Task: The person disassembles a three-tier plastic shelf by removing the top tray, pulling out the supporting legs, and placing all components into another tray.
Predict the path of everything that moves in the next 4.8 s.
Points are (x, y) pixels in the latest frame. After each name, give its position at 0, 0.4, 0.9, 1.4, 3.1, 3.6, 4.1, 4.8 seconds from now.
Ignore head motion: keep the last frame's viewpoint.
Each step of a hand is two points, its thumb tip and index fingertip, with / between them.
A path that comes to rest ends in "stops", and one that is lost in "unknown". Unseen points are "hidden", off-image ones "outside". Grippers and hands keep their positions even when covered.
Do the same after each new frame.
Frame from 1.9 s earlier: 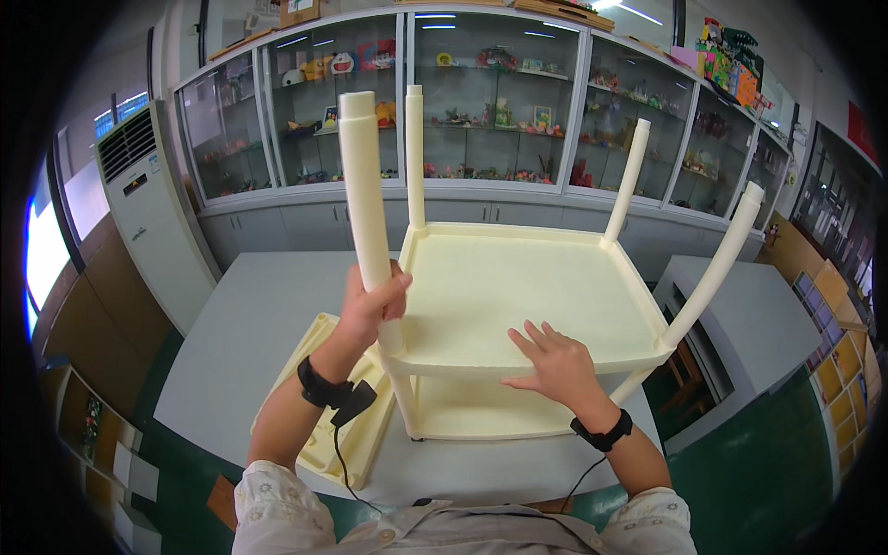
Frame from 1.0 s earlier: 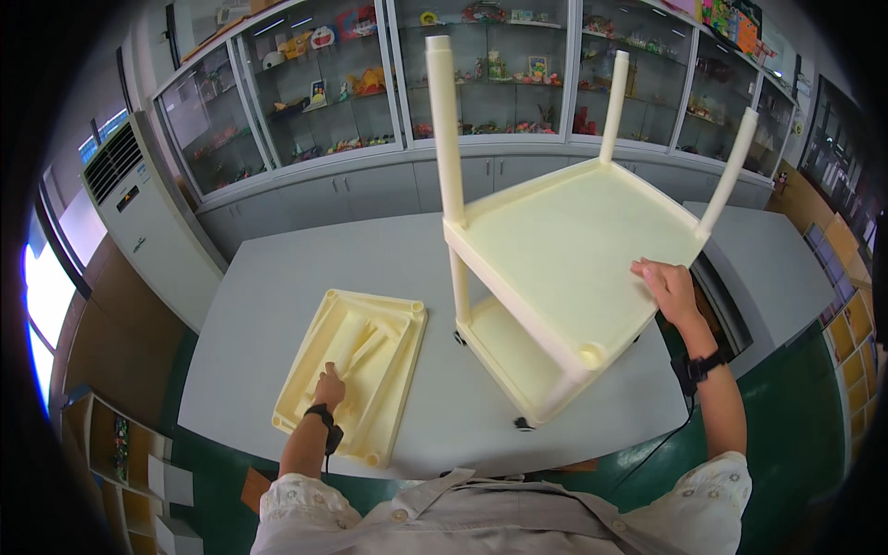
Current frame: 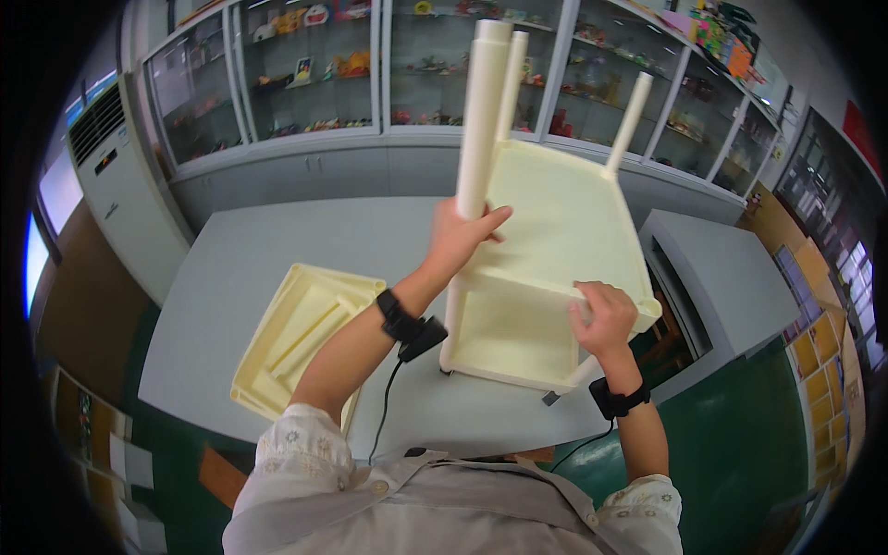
cream plastic tube leg: (480, 130) (449, 150) (432, 144) (272, 171) hidden hidden hidden hidden
cream plastic tube leg: (511, 86) (490, 85) (490, 85) (490, 85) (395, 132) (360, 129) (328, 129) (303, 332)
cream plastic tube leg: (629, 123) (615, 118) (615, 118) (615, 118) (615, 118) (615, 118) (615, 118) (414, 95)
flat cream shelf tray: (558, 229) (538, 231) stops
wheeled cream shelf base with legs: (516, 333) (500, 344) (500, 344) (500, 344) (500, 344) (500, 344) (500, 344) (511, 334)
left hand: (506, 211)/(491, 211) (483, 240)/(455, 250) (471, 227)/(456, 245) (307, 150)/(310, 173) (430, 217)/(408, 234) (398, 215)/(378, 232) (388, 210)/(375, 232) (305, 354)/(294, 342)
right hand: (573, 302)/(579, 286) (505, 317)/(523, 279) (499, 320)/(518, 280) (501, 326)/(523, 292) (535, 301)/(556, 264) (513, 304)/(536, 265) (514, 309)/(538, 269) (594, 267)/(590, 251)

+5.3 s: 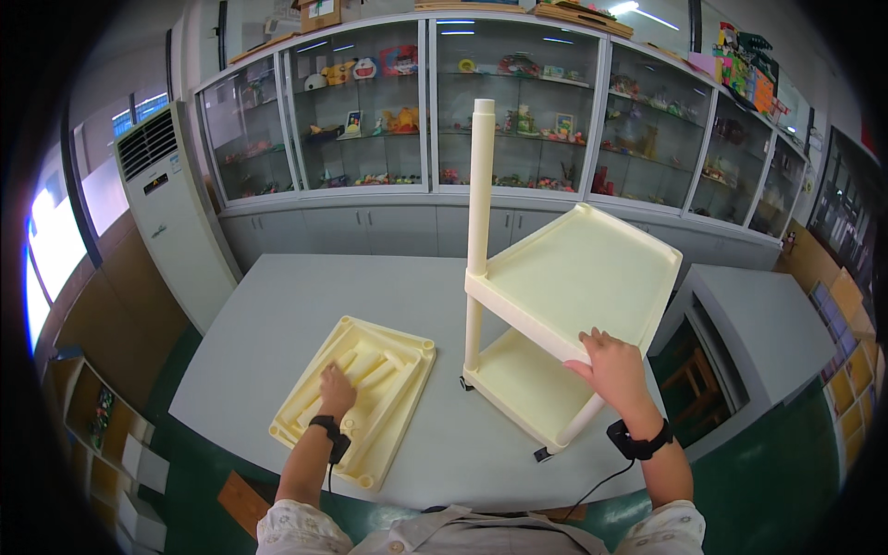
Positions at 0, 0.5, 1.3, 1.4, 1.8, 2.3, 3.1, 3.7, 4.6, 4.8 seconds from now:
cream plastic tube leg: (480, 187) (479, 208) (442, 216) (454, 220) (450, 218) (365, 243) (355, 391) stops
flat cream shelf tray: (583, 280) (567, 275) (545, 284) (545, 284) (545, 284) (545, 284) (575, 283) (564, 292) (539, 323) (540, 321)
wheeled cream shelf base with legs: (538, 380) (535, 386) (515, 398) (515, 398) (515, 398) (515, 398) (535, 377) (544, 403) (517, 449) (519, 446)
left hand: (354, 388)/(332, 361) (509, 257)/(494, 258) (475, 269)/(463, 285) (476, 270)/(461, 286) (474, 268)/(452, 280) (373, 252)/(364, 256) (358, 421)/(356, 398) (518, 404)/(521, 380) (417, 422)/(441, 407) (406, 415)/(440, 409)
right hand: (568, 367)/(589, 340) (591, 361)/(604, 334) (543, 369)/(563, 332) (543, 371)/(564, 333) (538, 372)/(559, 334) (550, 362)/(569, 328) (598, 368)/(613, 343) (674, 361)/(664, 351) (656, 431)/(637, 404) (653, 430)/(627, 409)

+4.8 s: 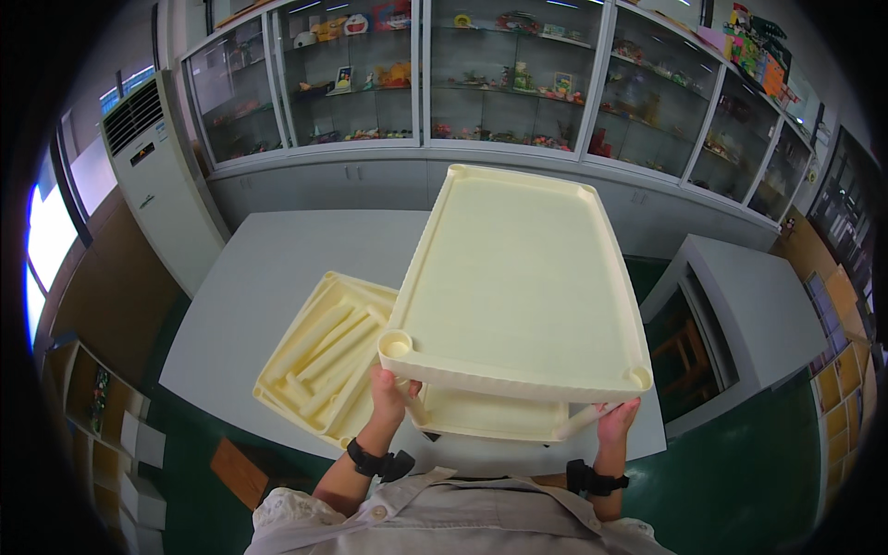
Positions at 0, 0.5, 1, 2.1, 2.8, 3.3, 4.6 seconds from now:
flat cream shelf tray: (519, 277) (519, 277) (520, 280) (566, 267) (565, 290) (540, 290) (526, 285)
wheeled cream shelf base with legs: (495, 411) (496, 411) (494, 414) (536, 377) (515, 376) (508, 420) (487, 420)
left hand: (378, 373)/(415, 367) (371, 368)/(404, 360) (369, 370)/(400, 351) (458, 341)/(459, 310) (488, 407)/(489, 373) (443, 420)/(458, 402) (370, 369)/(395, 347)
right hand: (637, 403)/(612, 377) (636, 406)/(617, 374) (630, 406)/(610, 381) (638, 393)/(617, 384) (572, 416)/(563, 404) (662, 401)/(657, 381) (645, 409)/(611, 404)

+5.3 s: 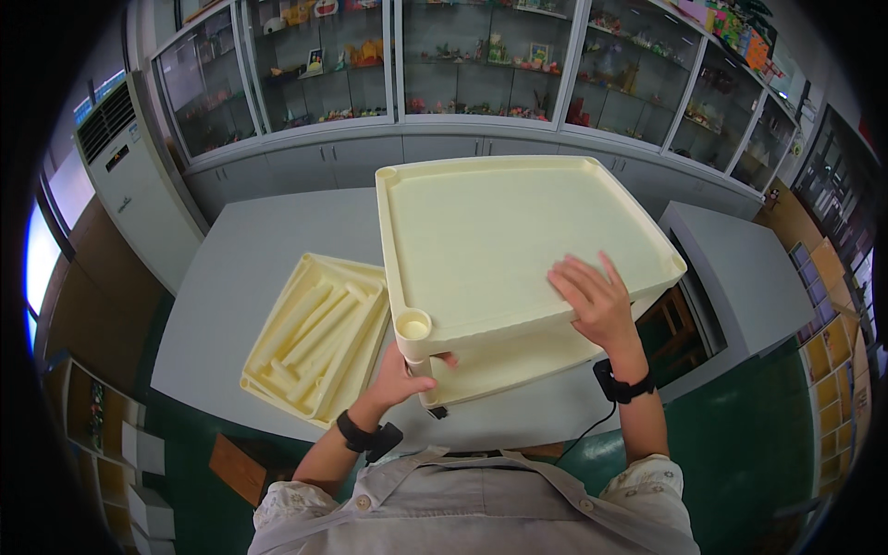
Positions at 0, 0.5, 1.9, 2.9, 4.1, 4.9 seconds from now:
flat cream shelf tray: (516, 243) (526, 224) (533, 236) (503, 250) (508, 246) (486, 241)
wheeled cream shelf base with legs: (508, 361) (511, 347) (519, 372) (482, 387) (483, 380) (477, 370)
left hand: (432, 359)/(434, 328) (435, 340)/(424, 347) (494, 380)/(507, 350) (372, 360)/(408, 344) (376, 255)/(418, 270) (334, 255)/(376, 250)
right hand: (570, 296)/(560, 269) (577, 266)/(574, 269) (601, 364)/(602, 324) (634, 375)/(620, 337) (652, 357)/(616, 360) (651, 352)/(614, 371)

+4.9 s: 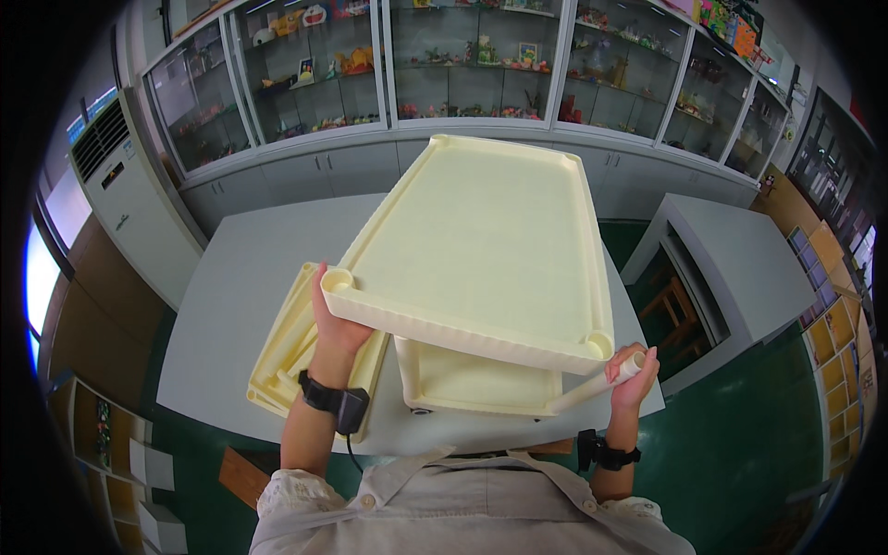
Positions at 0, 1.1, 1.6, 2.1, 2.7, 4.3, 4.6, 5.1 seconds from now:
flat cream shelf tray: (486, 243) (566, 228) (577, 254) (574, 254) (582, 243) (548, 211) (558, 221) (581, 231)
wheeled cream shelf base with legs: (483, 372) (546, 349) (537, 347) (524, 354) (528, 349) (522, 328) (540, 355) (543, 367)
left hand: (334, 265)/(376, 257) (486, 369)/(488, 346) (437, 309)/(414, 289) (531, 270)/(555, 266) (545, 260)/(557, 259) (457, 215)/(475, 212) (454, 218)/(480, 216) (469, 205)/(491, 210)
right hand: (655, 345)/(620, 366) (639, 362)/(637, 344) (693, 384)/(669, 360) (638, 394)/(608, 365) (636, 381)/(604, 357) (639, 297)/(625, 288) (663, 242)/(644, 231) (680, 276)/(648, 261)

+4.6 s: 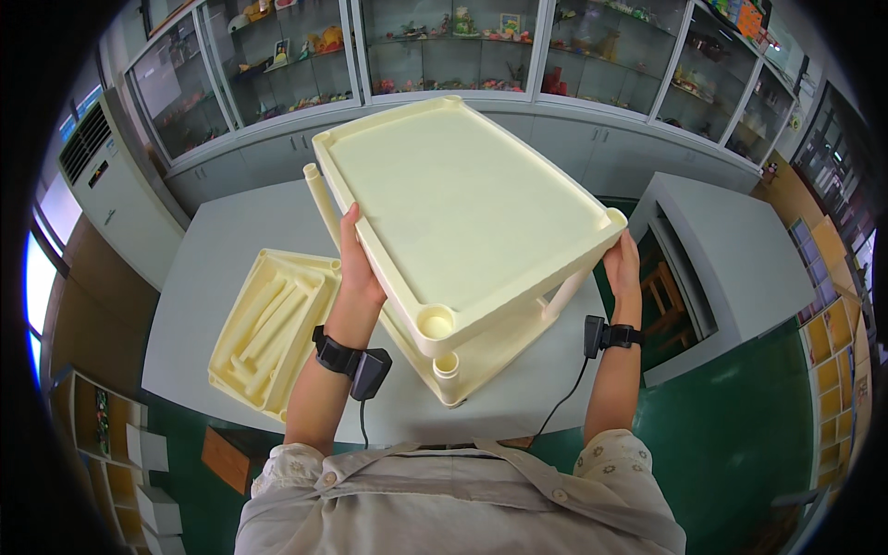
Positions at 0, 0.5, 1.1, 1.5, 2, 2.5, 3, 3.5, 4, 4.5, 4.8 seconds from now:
cream plastic tube leg: (273, 323) (273, 323) (273, 323) (273, 323) (273, 323) (273, 323) (273, 323) (273, 323) (273, 323) (254, 346) (247, 337)
flat cream shelf tray: (455, 205) (481, 216) (493, 206) (444, 84) (304, 225) (353, 350) (399, 341) (379, 336) stops
wheeled cream shelf base with legs: (472, 350) (479, 361) (484, 354) (474, 282) (515, 238) (512, 222) stops
stack of cream trays holding parts: (276, 333) (276, 333) (276, 333) (276, 333) (276, 333) (276, 333) (276, 333) (293, 329) (284, 336) (273, 352) (267, 345)
left hand: (357, 205)/(395, 200) (368, 191)/(402, 193) (376, 192)/(410, 195) (322, 158)/(351, 140) (208, 282)/(241, 253) (295, 392)/(310, 384) (349, 357)/(350, 354) (248, 338)/(245, 329) (239, 361)/(242, 353) (227, 390)/(232, 382) (223, 394)/(226, 375)
right hand: (628, 227)/(607, 213) (647, 268)/(611, 248) (656, 278)/(619, 287) (641, 239)/(611, 250) (649, 192)/(627, 202) (446, 358)/(453, 342) (493, 374)/(497, 364) (437, 372)/(444, 357) (347, 385)/(363, 360) (331, 387)/(340, 364) (334, 382)/(342, 354)

